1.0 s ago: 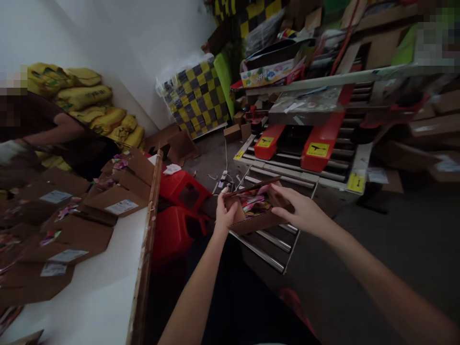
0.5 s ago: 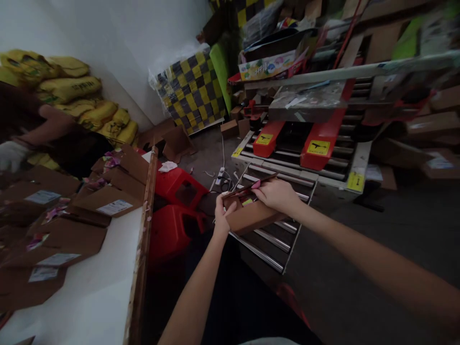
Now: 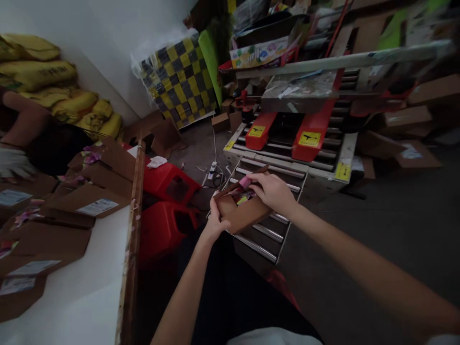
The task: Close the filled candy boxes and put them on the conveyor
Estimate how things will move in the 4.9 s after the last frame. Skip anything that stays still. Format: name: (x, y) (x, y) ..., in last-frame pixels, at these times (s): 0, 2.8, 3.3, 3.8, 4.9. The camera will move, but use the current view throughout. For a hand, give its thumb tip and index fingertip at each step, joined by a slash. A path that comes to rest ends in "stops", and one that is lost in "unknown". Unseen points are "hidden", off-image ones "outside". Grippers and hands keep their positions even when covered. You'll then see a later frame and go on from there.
brown cardboard candy box: (17, 292) outside (78, 343) (262, 219) (267, 215)
right hand: (251, 184)/(246, 179) outside (135, 307)/(147, 254) (294, 218)/(301, 195) (278, 209)/(284, 205)

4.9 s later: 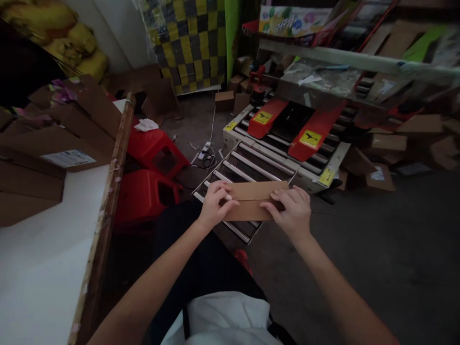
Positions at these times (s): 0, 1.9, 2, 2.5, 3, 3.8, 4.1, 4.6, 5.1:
brown cardboard candy box: (26, 184) (46, 274) (57, 285) (56, 304) (240, 208) (246, 205) (247, 199) (239, 200) (257, 199)
left hand: (237, 198)/(229, 198) outside outside unknown

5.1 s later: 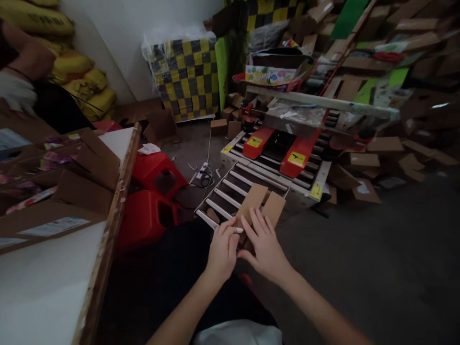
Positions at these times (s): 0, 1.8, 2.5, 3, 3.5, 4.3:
brown cardboard candy box: (56, 208) (20, 273) outside outside (254, 214) (253, 215)
left hand: (235, 235)/(243, 233) outside unknown
right hand: (241, 241)/(242, 215) (199, 243)/(188, 238) outside outside (286, 230)/(285, 230) (266, 215)/(264, 200)

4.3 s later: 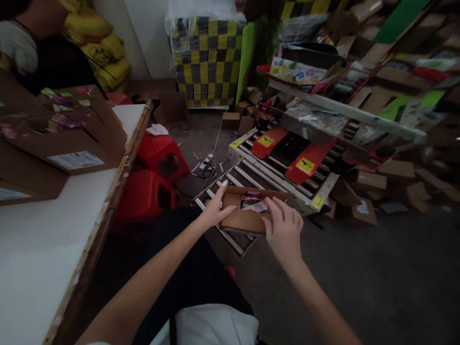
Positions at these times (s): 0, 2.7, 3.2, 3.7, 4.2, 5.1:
brown cardboard candy box: (23, 176) (20, 286) (70, 284) (245, 214) (244, 214) (249, 205)
left hand: (235, 207)/(230, 183) outside unknown
right hand: (265, 213)/(266, 198) outside (98, 285)/(92, 261) (268, 221)/(279, 203) (260, 225)/(259, 211) (236, 206)/(238, 208)

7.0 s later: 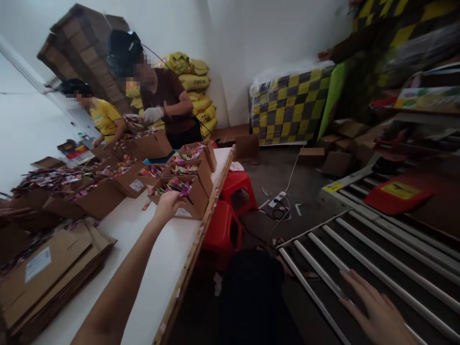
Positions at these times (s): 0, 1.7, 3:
brown cardboard candy box: (180, 196) (400, 308) (366, 292)
left hand: (184, 199)/(181, 199) (317, 267)/(310, 260) (350, 291)/(323, 241)
right hand: (341, 296)/(336, 275) outside (410, 315)/(382, 285)

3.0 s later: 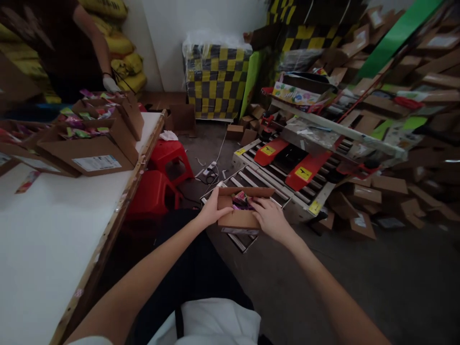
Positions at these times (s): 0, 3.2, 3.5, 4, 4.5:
brown cardboard candy box: (37, 153) (234, 209) (258, 207) (253, 206) (247, 204)
left hand: (232, 209)/(223, 185) (198, 197)/(211, 204) (224, 200)/(222, 199) (243, 208)/(239, 215) (234, 210)/(228, 178)
right hand: (254, 211)/(248, 202) (264, 208)/(268, 196) (287, 213)/(293, 204) (260, 216)/(261, 211) (254, 204)/(250, 194)

